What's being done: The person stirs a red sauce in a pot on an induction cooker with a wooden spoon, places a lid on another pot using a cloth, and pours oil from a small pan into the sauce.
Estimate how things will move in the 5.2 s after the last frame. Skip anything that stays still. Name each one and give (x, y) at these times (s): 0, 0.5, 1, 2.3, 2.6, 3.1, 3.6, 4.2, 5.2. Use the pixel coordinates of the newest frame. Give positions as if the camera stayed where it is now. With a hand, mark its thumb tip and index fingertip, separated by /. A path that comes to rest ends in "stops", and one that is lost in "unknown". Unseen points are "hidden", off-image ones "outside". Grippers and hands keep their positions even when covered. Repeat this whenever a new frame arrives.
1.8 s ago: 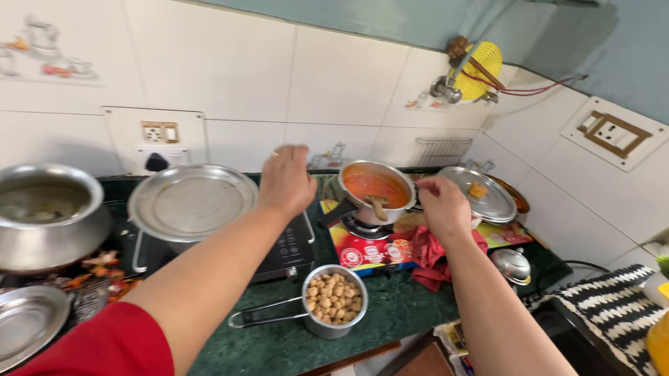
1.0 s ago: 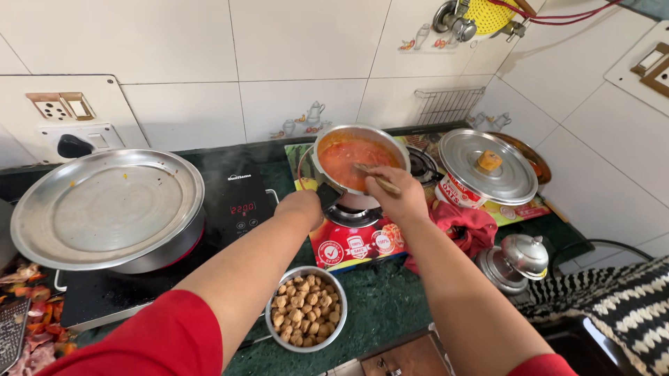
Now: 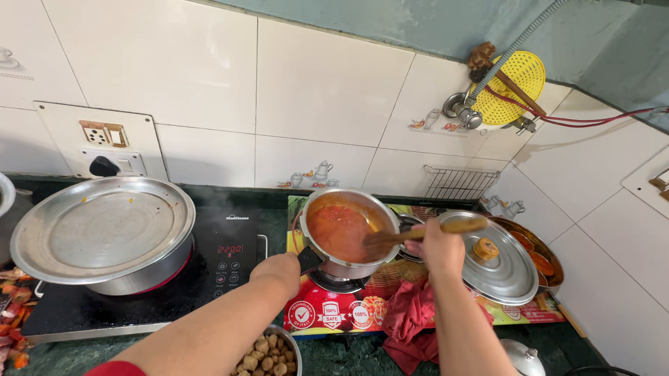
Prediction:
wooden spoon: (423, 233) (394, 216) (375, 240) (356, 251) (373, 235) (377, 244) (364, 245) (384, 243) (375, 213)
right hand: (430, 225)/(410, 229) (399, 210)/(385, 206) (380, 239)/(368, 235) (353, 248)/(343, 246) (367, 234)/(358, 230) (367, 236)/(358, 236) (362, 244)/(355, 241) (376, 241)/(373, 245) (373, 210)/(368, 212)

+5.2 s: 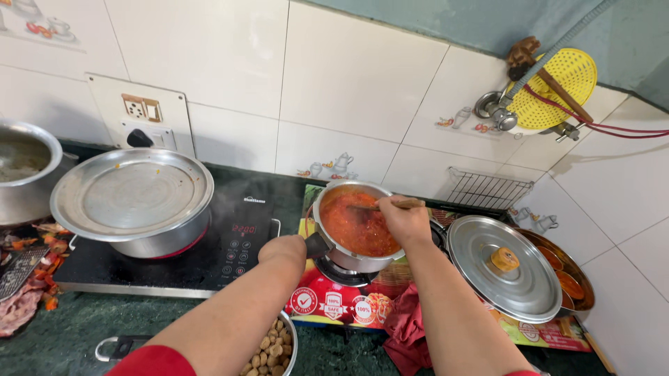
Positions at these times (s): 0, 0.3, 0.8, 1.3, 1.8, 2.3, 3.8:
wooden spoon: (385, 206) (379, 218) (383, 253) (368, 226) (373, 217) (373, 216) (374, 203)
left hand: (287, 255)/(293, 256) (288, 257)/(293, 247) (296, 262)/(299, 245) (291, 263)/(296, 245) (285, 258)/(296, 238) stops
right hand: (383, 202)/(379, 204) (374, 217)/(374, 222) (377, 247)/(371, 248) (365, 225)/(360, 227) (364, 214)/(368, 220) (368, 214)/(367, 213) (368, 200)/(368, 202)

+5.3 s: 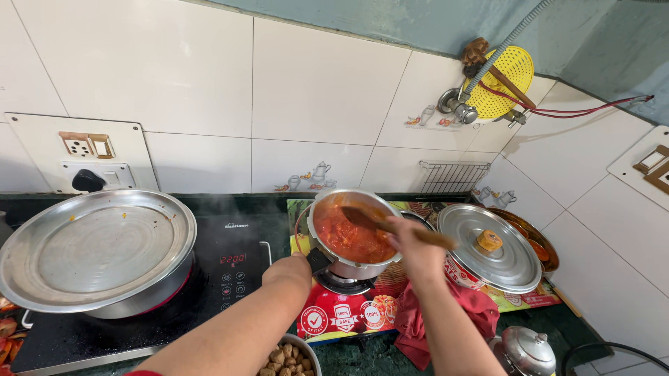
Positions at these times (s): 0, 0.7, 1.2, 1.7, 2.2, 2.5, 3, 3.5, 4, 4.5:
wooden spoon: (397, 229) (391, 232) (396, 245) (380, 237) (386, 239) (368, 238) (388, 240) (379, 221) (393, 216) (395, 237)
left hand: (288, 287)/(292, 258) (286, 283)/(292, 257) (286, 282)/(291, 258) (291, 278)/(291, 259) (288, 281)/(292, 260) (286, 280)/(291, 258) (290, 281)/(292, 262) (289, 279)/(291, 260) (286, 281)/(291, 260) (291, 289)/(295, 272)
right hand: (392, 217)/(386, 216) (386, 232)/(382, 230) (388, 235)/(379, 238) (379, 237)/(372, 237) (380, 236)/(384, 241) (366, 239)/(357, 235) (379, 236)/(372, 243) (372, 217)/(366, 218) (381, 211)/(390, 214) (410, 223)/(389, 230)

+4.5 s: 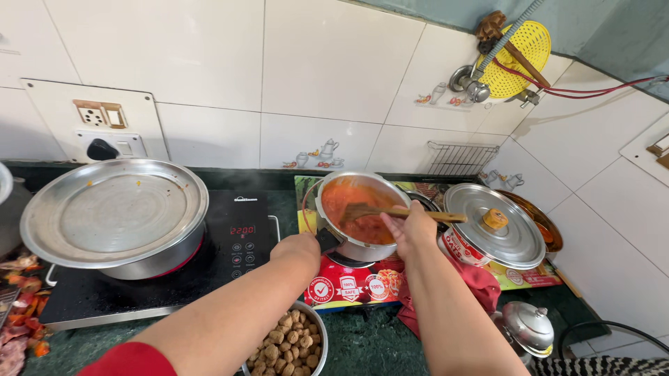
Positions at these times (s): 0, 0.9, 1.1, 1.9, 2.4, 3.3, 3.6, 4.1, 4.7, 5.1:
wooden spoon: (402, 213) (375, 238) stops
steel plate lid: (114, 211) (114, 211) (114, 211) (114, 211) (114, 211) (134, 170) (135, 181) (119, 180) (124, 222) (124, 222)
left hand: (299, 261)/(303, 245) (324, 250)/(303, 239) (323, 233)/(297, 224) (192, 186)/(190, 192) (21, 171)/(28, 176) (72, 159)/(73, 157) (70, 177)/(78, 180) (62, 166)/(66, 178) (106, 254)/(108, 235) (199, 205)/(183, 195)
right hand: (418, 201)/(396, 207) (420, 265)/(425, 258) (402, 284)/(408, 283) (387, 308)/(396, 292) (333, 223)/(323, 226) (234, 223)/(231, 229) (244, 226)/(241, 229) (240, 224)/(238, 227) (230, 223)/(236, 228) (338, 262)/(343, 264)

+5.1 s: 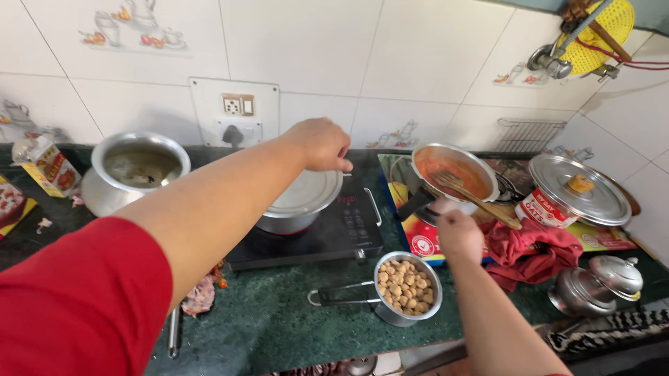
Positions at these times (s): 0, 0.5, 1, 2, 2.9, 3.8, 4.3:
steel plate lid: (304, 191) (304, 191) (304, 191) (304, 191) (291, 179) (164, 177) outside
straight-sided steel pot: (287, 222) (287, 222) (287, 222) (287, 222) (282, 220) (154, 242) outside
red cloth: (528, 252) (528, 251) (499, 244) (325, 91) (292, 181) (184, 176) outside
left hand: (351, 167)/(336, 159) (368, 172)/(352, 170) (336, 161)/(329, 164) (240, 129)/(246, 111) (249, 175)/(238, 175) (79, 178)/(77, 181) outside
right hand: (442, 219)/(441, 223) (480, 256)/(484, 243) (505, 248)/(504, 248) (394, 76)/(424, 40) (323, 184)/(342, 189) (219, 174)/(233, 185) outside/(20, 216)

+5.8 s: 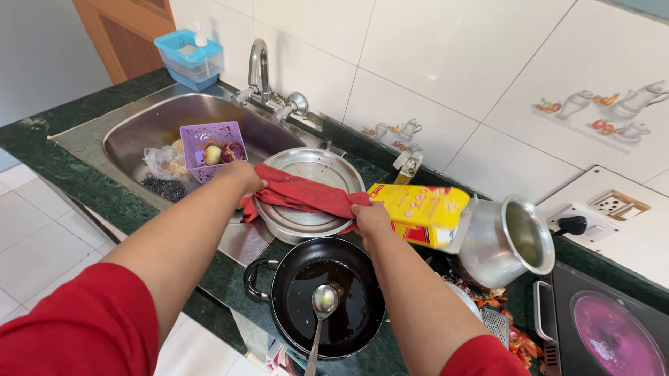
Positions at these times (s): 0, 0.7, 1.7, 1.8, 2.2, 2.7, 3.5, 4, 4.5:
steel plate lid: (308, 190) (324, 200) stops
straight-sided steel pot: (296, 232) (318, 228) (318, 228) (318, 228) (318, 228) (318, 228) (318, 228) (318, 228) hidden
red cloth: (303, 194) (327, 182) (327, 182) (327, 182) (327, 182) (327, 182) (327, 182) (327, 182) (454, 174)
small saucepan of soya chunks: outside outside outside outside outside outside outside (615, 219) outside
left hand: (266, 182)/(248, 178) (333, 136)/(313, 140) outside outside outside outside (649, 308)/(617, 279) (364, 170)/(329, 157) (482, 104)/(471, 116)
right hand: (351, 204)/(366, 201) (360, 172)/(365, 162) outside outside outside outside (592, 219)/(594, 222) (573, 231)/(567, 231) outside

